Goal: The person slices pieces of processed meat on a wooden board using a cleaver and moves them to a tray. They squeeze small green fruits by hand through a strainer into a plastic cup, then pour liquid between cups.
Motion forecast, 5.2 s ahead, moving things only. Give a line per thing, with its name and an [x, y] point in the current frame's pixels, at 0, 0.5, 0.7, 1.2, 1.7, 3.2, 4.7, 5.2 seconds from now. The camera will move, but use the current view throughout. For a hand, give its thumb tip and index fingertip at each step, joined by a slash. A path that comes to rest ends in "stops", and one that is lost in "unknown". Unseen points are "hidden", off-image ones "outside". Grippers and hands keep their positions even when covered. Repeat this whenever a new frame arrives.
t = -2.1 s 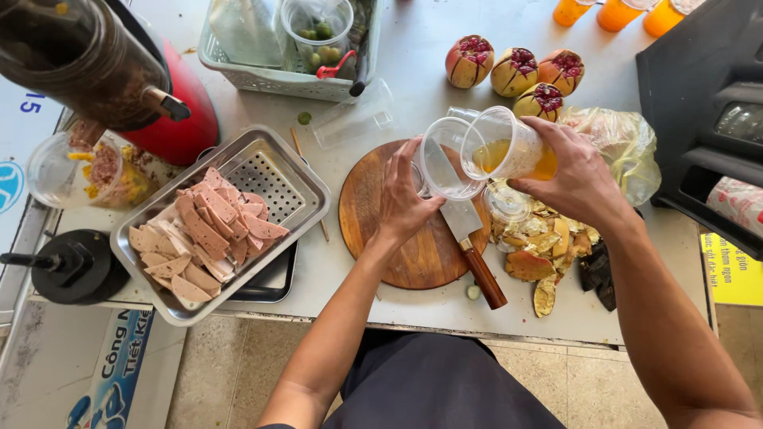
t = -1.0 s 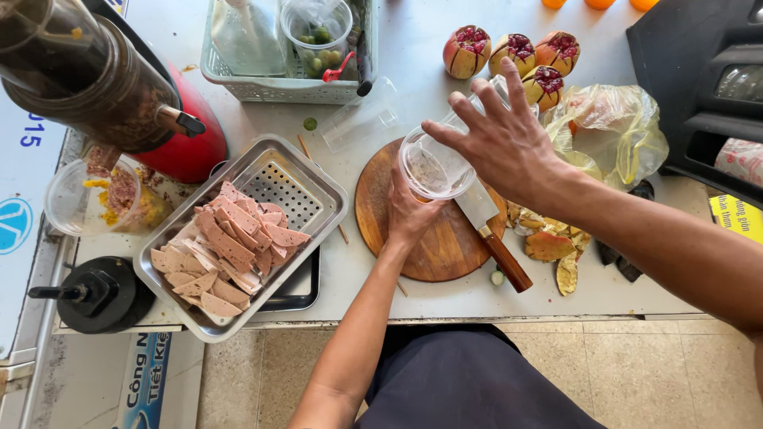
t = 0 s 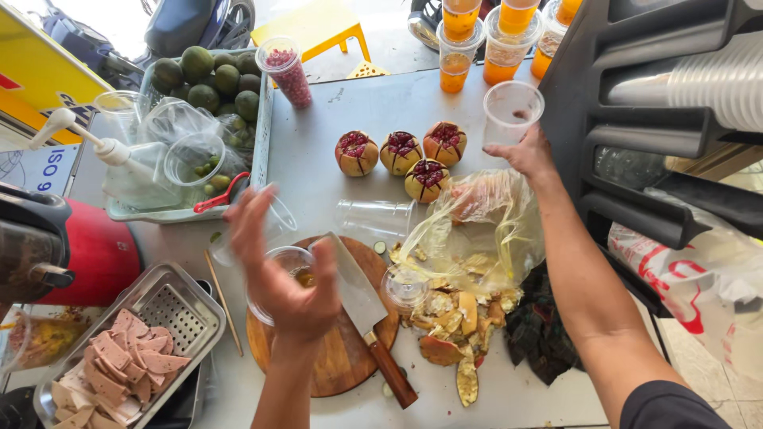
clear plastic cup: [290, 281] [290, 281] [290, 281] [290, 281] [290, 281] [275, 275] [290, 267] [291, 265]
clear plastic cup: [509, 120] [499, 105] stops
clear plastic cup: [516, 12] outside outside outside [413, 281] [334, 239] [362, 243] [575, 222]
clear plastic cup lid: hidden hidden hidden outside [431, 256] [405, 249] stops
left hand: [326, 243]/[261, 211] outside outside [566, 14]/outside [430, 305]/[385, 253] [276, 320]/[231, 288] [278, 314]/[253, 299] [356, 344]/[354, 345]
right hand: [484, 150]/[516, 113] [506, 150]/[559, 117] [513, 174]/[565, 130] [568, 136]/[590, 104] [378, 328]/[371, 257] [320, 298]/[305, 235] [299, 324]/[323, 250] [507, 264]/[574, 240]

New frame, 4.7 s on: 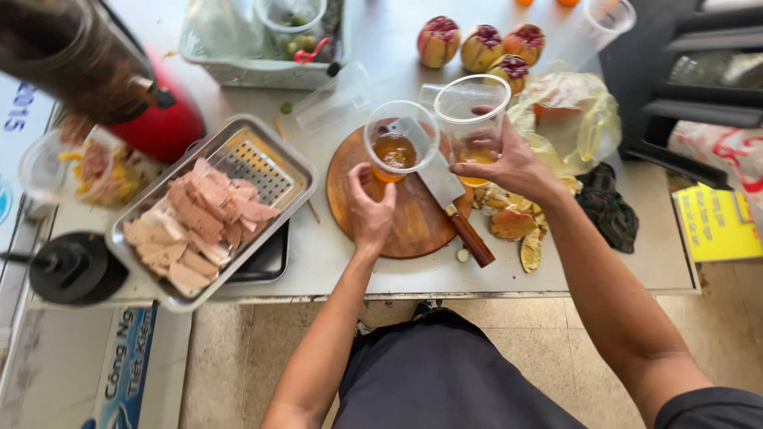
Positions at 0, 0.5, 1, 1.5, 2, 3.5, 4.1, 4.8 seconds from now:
clear plastic cup: [473, 129] [678, 131] [662, 113] [627, 127] stops
small yellow-green citrus fruit: hidden hidden hidden hidden hidden [231, 93] [244, 108] [249, 108]
small dark green citrus fruit: hidden hidden hidden hidden hidden [244, 64] [252, 95] [255, 95]
left hand: [390, 184]/[366, 166] [484, 208]/[478, 211] [547, 188]/[544, 183] [476, 123]/[470, 112] [281, 15]/[280, 1] [226, 63]/[242, 54] [241, 82]/[252, 73] [245, 77]/[254, 75]
right hand: [456, 171]/[476, 109] [630, 147]/[697, 126] [619, 125]/[671, 115] [623, 165]/[666, 151] [513, 124]/[519, 108] [264, 5]/[269, 0] [272, 9]/[267, 2] [267, 16]/[260, 10]

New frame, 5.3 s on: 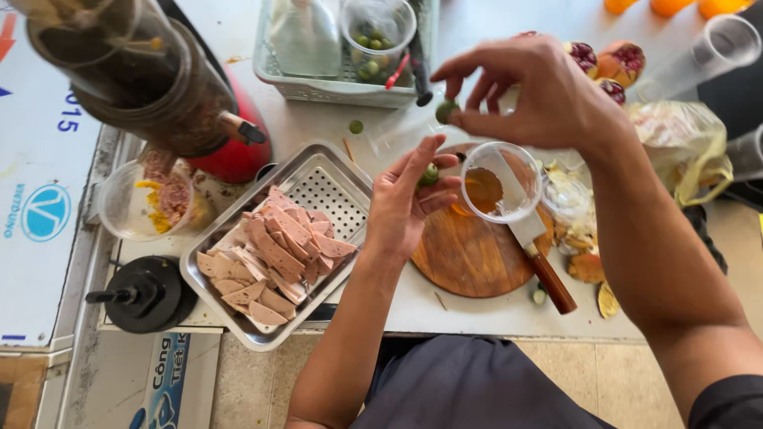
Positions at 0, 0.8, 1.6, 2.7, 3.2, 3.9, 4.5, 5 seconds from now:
cleaver with wooden handle: [531, 238] [588, 273] [666, 284] [676, 273] [661, 270] [683, 283] [697, 290] [685, 276]
small yellow-green citrus fruit: hidden hidden hidden [553, 262] hidden hidden hidden [530, 265]
small dark green citrus fruit: [429, 175] hidden hidden hidden [598, 257] hidden hidden [533, 245]
small green citrus fruit: [447, 112] [597, 277] hidden [567, 260] [525, 246] stops
left hand: [425, 155]/[441, 147] [580, 280]/[577, 260] [636, 257]/[632, 243] [590, 254]/[577, 240] [619, 258]/[610, 243] [637, 250]/[631, 233] [658, 252]/[653, 235] [561, 255]/[544, 236]
right hand: [460, 112]/[441, 76] [607, 294]/[611, 254] [739, 369]/[731, 331] [727, 338]/[705, 310] [709, 340]/[691, 312] [728, 362]/[719, 328] [740, 361]/[730, 326] [714, 337]/[696, 309]

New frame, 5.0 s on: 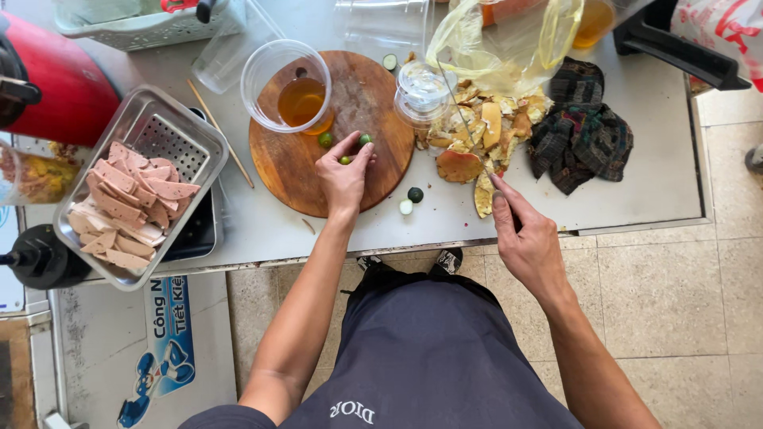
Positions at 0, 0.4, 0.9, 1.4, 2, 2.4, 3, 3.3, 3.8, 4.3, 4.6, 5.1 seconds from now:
cleaver with wooden handle: [472, 137] [463, 139] [476, 129] [465, 140] [468, 144] [464, 134] [547, 119] [555, 103] [527, 110] stops
small red strainer: [179, 4] [179, 4] [179, 4] [179, 4] [179, 4] [179, 4] [179, 4] [179, 4] [179, 4] outside outside [209, 62]
small yellow-green citrus fruit: [345, 160] [384, 141] [444, 113] [457, 114] [446, 98] [447, 101] [448, 106] [453, 120] [363, 94] [252, 64] [259, 54] [214, 48]
small dark green citrus fruit: [365, 141] [329, 148] stops
left hand: [372, 143]/[361, 127] [398, 131]/[396, 117] [430, 116]/[433, 102] [430, 113]/[433, 97] [427, 107]/[430, 90] [432, 112]/[434, 94] [434, 116]/[438, 95] [452, 130]/[452, 111] [390, 110]/[400, 104] outside outside [183, 137]/[168, 112]
right hand: [494, 197]/[493, 173] [485, 200]/[485, 177] [502, 204]/[501, 177] [496, 213]/[501, 180] [503, 216]/[507, 182] [502, 211]/[505, 177] [550, 189]/[565, 160] [561, 151]/[577, 131] [393, 130]/[395, 95] [252, 75]/[259, 46] [256, 66]/[261, 35] [216, 58]/[211, 33]

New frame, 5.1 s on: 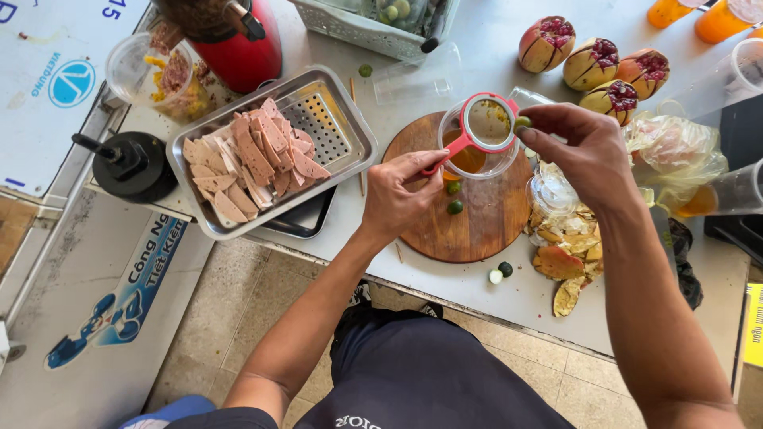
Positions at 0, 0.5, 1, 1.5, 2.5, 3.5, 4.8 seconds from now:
small dark green citrus fruit: [454, 206] [454, 206] [454, 206] [454, 206] [503, 160] hidden hidden
left hand: [440, 169]/[445, 146] [447, 166]/[441, 151] [462, 144]/[453, 164] stops
right hand: [524, 133]/[522, 111] [485, 127]/[494, 120] [485, 131]/[506, 130] [498, 141]/[524, 160] [498, 182]/[496, 157] [480, 130]/[502, 125] [491, 194]/[494, 200]

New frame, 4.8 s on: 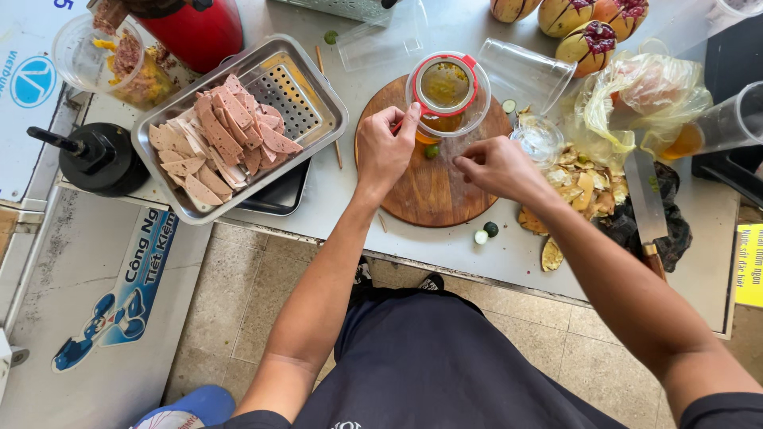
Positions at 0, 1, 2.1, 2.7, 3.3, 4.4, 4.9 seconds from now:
small green citrus fruit: [432, 153] [450, 82] hidden hidden hidden hidden hidden
right hand: [459, 155]/[463, 161] [452, 91]/[453, 72] [440, 67]/[468, 83] [448, 85]/[475, 96] [451, 90]/[451, 81] stops

